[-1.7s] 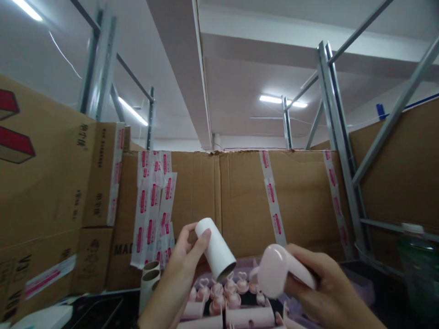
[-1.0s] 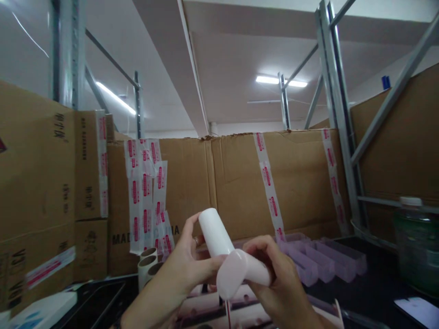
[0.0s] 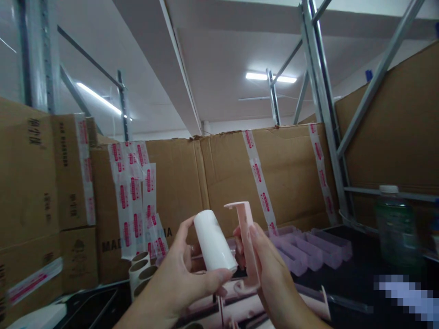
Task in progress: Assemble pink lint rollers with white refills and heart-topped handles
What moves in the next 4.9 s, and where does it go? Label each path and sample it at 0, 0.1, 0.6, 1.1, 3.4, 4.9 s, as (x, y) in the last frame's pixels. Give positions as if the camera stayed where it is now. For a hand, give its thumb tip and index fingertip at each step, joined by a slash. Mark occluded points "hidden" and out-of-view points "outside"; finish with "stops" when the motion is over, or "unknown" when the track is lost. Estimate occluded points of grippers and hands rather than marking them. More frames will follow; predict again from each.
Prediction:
white refill roll: (215, 244) (220, 247) (225, 250) (227, 254) (211, 257) (182, 255)
pink roller frame: (247, 245) (250, 245) (247, 248) (247, 251) (232, 260) (200, 252)
left hand: (236, 271)/(205, 220) (241, 276)/(209, 222) (250, 281)/(212, 223) (249, 292)/(215, 219) (234, 243)/(223, 224) (206, 242)/(203, 236)
right hand: (250, 225)/(234, 237) (253, 224)/(236, 237) (250, 228)/(231, 242) (251, 235)/(238, 224) (243, 251)/(235, 209) unknown

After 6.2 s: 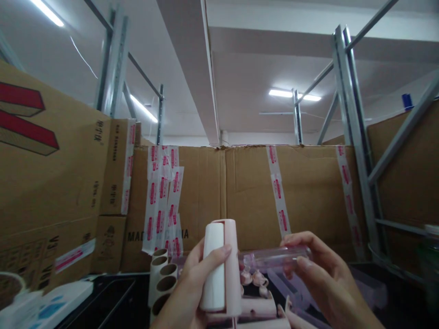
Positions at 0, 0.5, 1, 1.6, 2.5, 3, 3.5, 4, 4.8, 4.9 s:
white refill roll: (214, 267) (219, 270) (220, 273) (227, 273) (229, 271) (235, 256) (230, 249) (236, 255) (204, 234) (201, 234)
pink roller frame: (232, 267) (237, 270) (239, 274) (245, 279) (247, 276) (248, 244) (219, 255) (225, 256) (217, 222) (216, 222)
clear pink tube handle: (275, 259) (277, 264) (276, 265) (282, 273) (283, 268) (282, 244) (222, 201) (219, 212) (257, 233) (259, 235)
pink heart-topped cap: hidden hidden hidden hidden hidden hidden hidden (256, 272) (276, 229) (277, 231)
left hand: (233, 249)/(223, 238) (240, 247)/(227, 237) (244, 248)/(231, 241) (254, 253)/(243, 247) (256, 250)/(242, 235) (259, 247)/(253, 199) (243, 204)/(242, 203) (233, 201)/(227, 207) (267, 238)/(258, 247) (267, 240)/(257, 247)
right hand: (295, 255)/(289, 246) (296, 268)/(292, 259) (294, 270)/(289, 260) (285, 284)/(279, 264) (285, 269)/(282, 263) (274, 247)/(282, 238) (263, 232)/(262, 236) (262, 281)/(260, 278) (277, 225)/(280, 236) (279, 226)/(280, 237)

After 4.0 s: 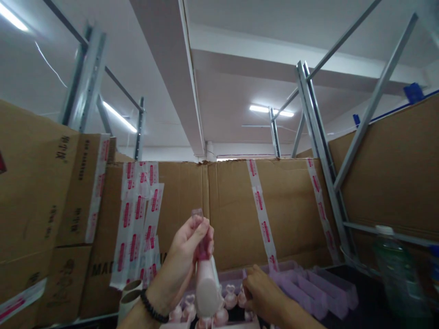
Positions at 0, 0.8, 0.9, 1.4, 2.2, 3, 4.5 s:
white refill roll: (217, 282) (184, 262) (182, 262) (179, 268) (181, 270) (182, 272) (206, 292)
pink roller frame: (206, 286) (198, 247) (197, 246) (196, 249) (198, 252) (198, 261) (213, 277)
clear pink tube handle: (200, 236) (239, 255) (241, 257) (246, 260) (246, 265) (241, 275) (217, 227)
pink heart-topped cap: (243, 294) (255, 249) (257, 251) (260, 256) (259, 262) (254, 273) (225, 207)
left hand: (215, 224)/(208, 229) (249, 259)/(241, 269) (249, 261)/(240, 269) (252, 270)/(244, 268) (256, 273)/(245, 278) (258, 288)/(248, 295) (225, 227)/(225, 231)
right hand: (249, 304)/(247, 301) (256, 246)/(260, 256) (258, 246)/(260, 257) (260, 251)/(259, 267) (260, 259)/(259, 273) (260, 270)/(253, 278) (262, 243)/(248, 246)

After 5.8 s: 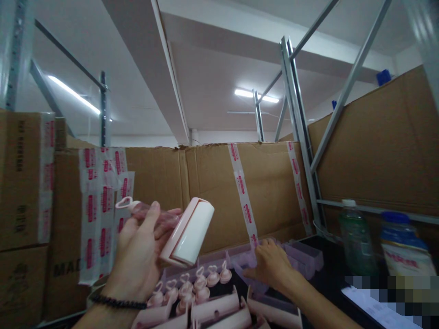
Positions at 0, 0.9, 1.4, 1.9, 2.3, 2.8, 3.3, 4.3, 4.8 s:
white refill roll: (195, 234) (193, 237) (191, 241) (204, 247) (205, 249) (207, 252) (208, 253) (202, 268) (209, 273)
pink roller frame: (180, 230) (179, 233) (177, 236) (190, 239) (191, 242) (193, 243) (193, 244) (186, 259) (195, 265)
clear pink tube handle: (158, 218) (157, 217) (152, 217) (166, 218) (169, 218) (171, 220) (172, 221) (166, 237) (176, 239)
pink heart-topped cap: (129, 205) (129, 201) (125, 201) (142, 201) (146, 200) (150, 200) (151, 203) (147, 219) (158, 218)
translucent purple roller cover: (247, 268) (242, 264) (239, 235) (223, 262) (219, 259) (219, 260) (219, 259) (210, 281) (213, 280)
left hand: (164, 207)/(160, 214) (165, 208)/(161, 215) (167, 209)/(162, 213) (184, 213)/(176, 215) (185, 213)/(179, 214) (189, 213)/(184, 214) (191, 213)/(187, 215) (185, 216)/(176, 228) (195, 219)/(185, 226)
right hand: (249, 272)/(256, 259) (251, 269)/(253, 255) (244, 223)/(248, 210) (228, 244)/(226, 230) (228, 245)/(227, 229) (228, 244)/(228, 230) (231, 241)/(229, 229) (225, 241)/(217, 247) (226, 242)/(218, 245)

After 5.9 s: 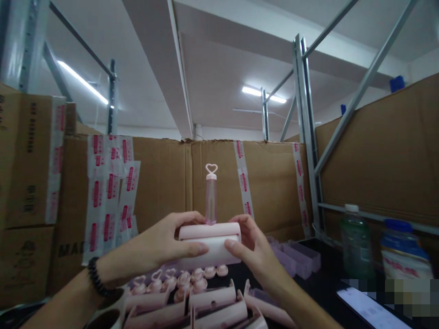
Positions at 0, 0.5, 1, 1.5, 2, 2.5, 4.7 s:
white refill roll: (211, 249) (271, 209) (311, 236) (308, 242) (313, 248) stops
pink roller frame: (210, 231) (272, 198) (310, 229) (308, 236) (317, 243) stops
clear pink tube handle: (211, 201) (278, 181) (308, 216) (314, 224) stops
pink heart-topped cap: (211, 172) (281, 160) (307, 203) (313, 209) stops
translucent purple roller cover: (211, 253) (271, 212) (312, 239) (308, 245) (313, 252) stops
left hand: (210, 250)/(214, 235) (209, 218)/(206, 209) (204, 210)/(202, 209) (204, 211)/(200, 211) (199, 225)/(191, 241) (204, 260)/(197, 270) unknown
right hand: (227, 243)/(231, 225) (271, 208)/(273, 202) (307, 227)/(309, 225) (308, 240)/(310, 236) (251, 240)/(250, 234) (241, 271)/(239, 270) (228, 264)/(230, 258)

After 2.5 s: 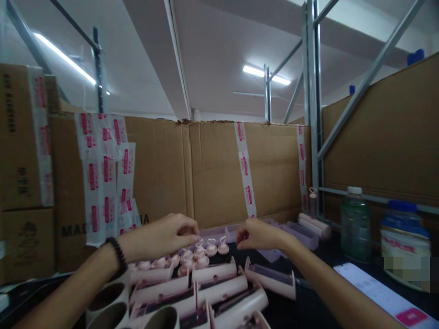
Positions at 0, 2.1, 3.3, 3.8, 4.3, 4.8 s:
white refill roll: hidden hidden (194, 204) (203, 207) (203, 205) (200, 202)
right hand: (240, 250)/(238, 249) (227, 244)/(229, 239) (220, 209)/(216, 213) (219, 209)/(216, 212) (221, 207)/(215, 207) (215, 213)/(213, 205)

